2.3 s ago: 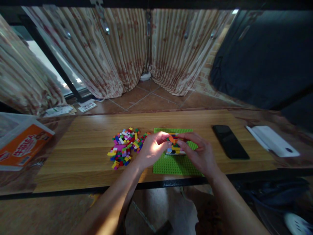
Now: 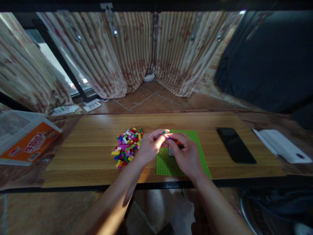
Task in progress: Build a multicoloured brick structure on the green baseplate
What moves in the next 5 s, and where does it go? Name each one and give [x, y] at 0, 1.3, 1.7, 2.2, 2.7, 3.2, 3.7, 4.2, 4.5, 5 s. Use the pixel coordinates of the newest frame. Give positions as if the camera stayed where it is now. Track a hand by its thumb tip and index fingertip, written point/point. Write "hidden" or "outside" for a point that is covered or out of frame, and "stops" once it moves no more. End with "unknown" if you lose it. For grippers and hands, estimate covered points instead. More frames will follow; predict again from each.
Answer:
left hand: [169, 136]/[172, 133] [168, 136]/[171, 138] [169, 138]/[172, 141] [169, 140]/[174, 141] [178, 145]/[176, 154] [175, 144]/[175, 153] [168, 140]/[167, 147] [172, 144]/[169, 149] [169, 144]/[168, 149] [142, 136]/[145, 137]
right hand: [169, 140]/[165, 138] [181, 153]/[179, 154] [179, 151]/[178, 155] [178, 150]/[177, 151] [180, 147]/[175, 141] [183, 148]/[181, 145] [181, 151]/[181, 154] [181, 151]/[181, 155] [180, 151]/[181, 153] [185, 143]/[184, 145]

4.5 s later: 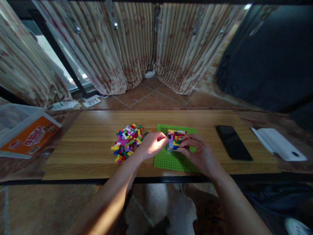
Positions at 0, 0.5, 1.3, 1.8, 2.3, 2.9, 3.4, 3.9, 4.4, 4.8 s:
handful of small coloured bricks: hidden [148, 137] [150, 137] hidden hidden hidden hidden [143, 131] [150, 139] [152, 140]
left hand: [168, 140]/[166, 145] [142, 132]/[144, 133] [154, 141]/[152, 133] [156, 137]/[152, 134] [152, 134]/[151, 132] [153, 133]/[150, 132] [148, 127]/[148, 130] [144, 127]/[146, 128] [154, 133]/[156, 136] [157, 132]/[159, 136]
right hand: [179, 147]/[179, 149] [183, 139]/[182, 142] [182, 139]/[181, 140] [182, 140]/[181, 141] [181, 140]/[180, 141] [181, 142]/[181, 142] [181, 142]/[181, 142] [166, 143]/[164, 144] [162, 141]/[161, 144] [165, 140]/[164, 142]

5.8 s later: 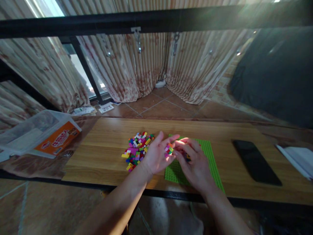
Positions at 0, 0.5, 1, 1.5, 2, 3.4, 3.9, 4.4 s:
handful of small coloured bricks: [169, 150] [172, 152] [171, 151] [170, 150] [168, 149] [171, 153] [172, 153] [177, 160]
small orange brick: hidden hidden hidden [200, 143] [209, 151] [196, 161] hidden hidden
small pink brick: hidden hidden hidden [173, 144] [172, 143] [175, 147] [177, 147] [183, 155]
left hand: [162, 132]/[179, 136] [173, 138]/[183, 141] [183, 144]/[181, 150] [175, 139]/[175, 146] [173, 139]/[174, 145] [177, 143]/[178, 148] [180, 147]/[182, 147] [188, 152]/[188, 150]
right hand: [176, 152]/[174, 146] [177, 152]/[178, 153] [182, 150]/[180, 148] [200, 144]/[199, 140] [209, 153]/[207, 152] [196, 161]/[196, 164] [198, 155]/[194, 154] [186, 157]/[183, 157]

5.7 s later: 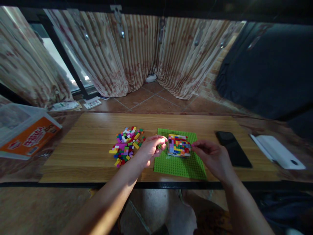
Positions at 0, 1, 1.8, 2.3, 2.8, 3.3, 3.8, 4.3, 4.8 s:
left hand: [166, 142]/[167, 141] [166, 142]/[167, 142] [166, 142]/[167, 142] [166, 142]/[167, 142] [167, 142]/[167, 143] [167, 143]/[167, 144] [167, 143]/[167, 143] [163, 138]/[170, 138] [159, 129]/[171, 134]
right hand: [192, 147]/[192, 147] [192, 147]/[191, 146] [190, 150]/[190, 148] [191, 152]/[190, 152] [189, 152]/[189, 153] [189, 149]/[190, 154] [188, 149]/[190, 155] [189, 145]/[188, 149] [164, 151]/[162, 145]

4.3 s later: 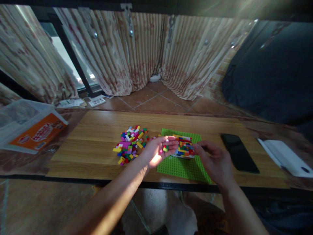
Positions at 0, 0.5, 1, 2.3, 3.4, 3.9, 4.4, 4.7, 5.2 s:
small lime green brick: [165, 149] [168, 148] [176, 142] [189, 140] [196, 149] [192, 155] [194, 153] [188, 172] [186, 171]
left hand: [168, 138]/[175, 139] [164, 129]/[176, 134] [175, 141]/[176, 143] [170, 136]/[170, 142] stops
right hand: [194, 146]/[193, 150] [169, 151]/[167, 145] [178, 143]/[174, 143] [191, 140]/[190, 138] [197, 151]/[195, 151] [194, 154]/[192, 157] [194, 153]/[193, 155] [192, 154]/[191, 156] [186, 172]/[187, 173]

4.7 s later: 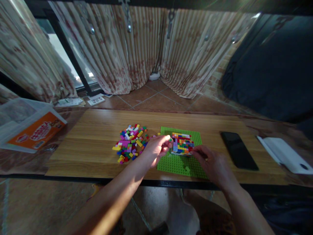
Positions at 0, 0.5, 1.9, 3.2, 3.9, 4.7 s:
small lime green brick: [187, 170] [186, 170] [191, 151] [201, 144] [193, 150] [193, 148]
left hand: [171, 136]/[171, 142] [169, 136]/[170, 142] [172, 139]/[170, 144] [173, 140]/[174, 146] [175, 141]/[175, 148] [175, 142]/[175, 148]
right hand: [192, 152]/[191, 154] [186, 170]/[187, 171] [190, 152]/[190, 153] [204, 148]/[198, 145] [193, 151]/[193, 148] [192, 148]/[191, 148]

